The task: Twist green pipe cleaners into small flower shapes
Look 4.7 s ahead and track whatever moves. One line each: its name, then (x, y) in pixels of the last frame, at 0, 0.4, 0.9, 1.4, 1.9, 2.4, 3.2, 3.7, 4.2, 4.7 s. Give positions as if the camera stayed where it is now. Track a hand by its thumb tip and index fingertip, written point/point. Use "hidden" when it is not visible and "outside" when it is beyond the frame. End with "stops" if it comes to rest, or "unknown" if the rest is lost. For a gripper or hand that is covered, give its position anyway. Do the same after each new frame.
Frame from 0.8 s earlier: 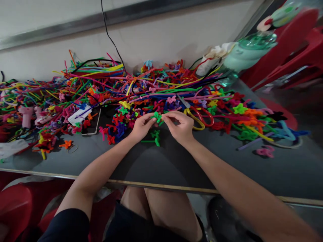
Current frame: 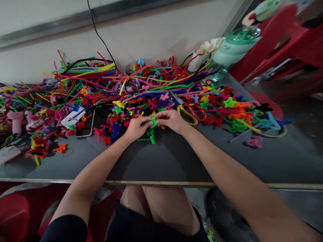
small green pipe cleaner flower: (153, 122) (153, 121) (150, 116) (150, 115) (149, 116) (149, 118) (150, 122) (149, 118) (146, 114) (147, 110)
left hand: (153, 122)/(156, 122) (150, 122)/(154, 121) (150, 118)/(149, 114) (149, 117)/(148, 112) (150, 116)/(150, 114) (151, 118)/(150, 118) (154, 124)/(152, 124) (152, 120)/(148, 116) (146, 115)/(144, 115) (147, 114)/(147, 112)
right hand: (154, 123)/(153, 120) (150, 125)/(151, 121) (153, 118)/(153, 119) (152, 116)/(152, 117) (152, 117)/(150, 113) (151, 119)/(150, 116) (151, 126)/(154, 122) (151, 119)/(154, 119) (148, 118)/(146, 116) (150, 117)/(147, 114)

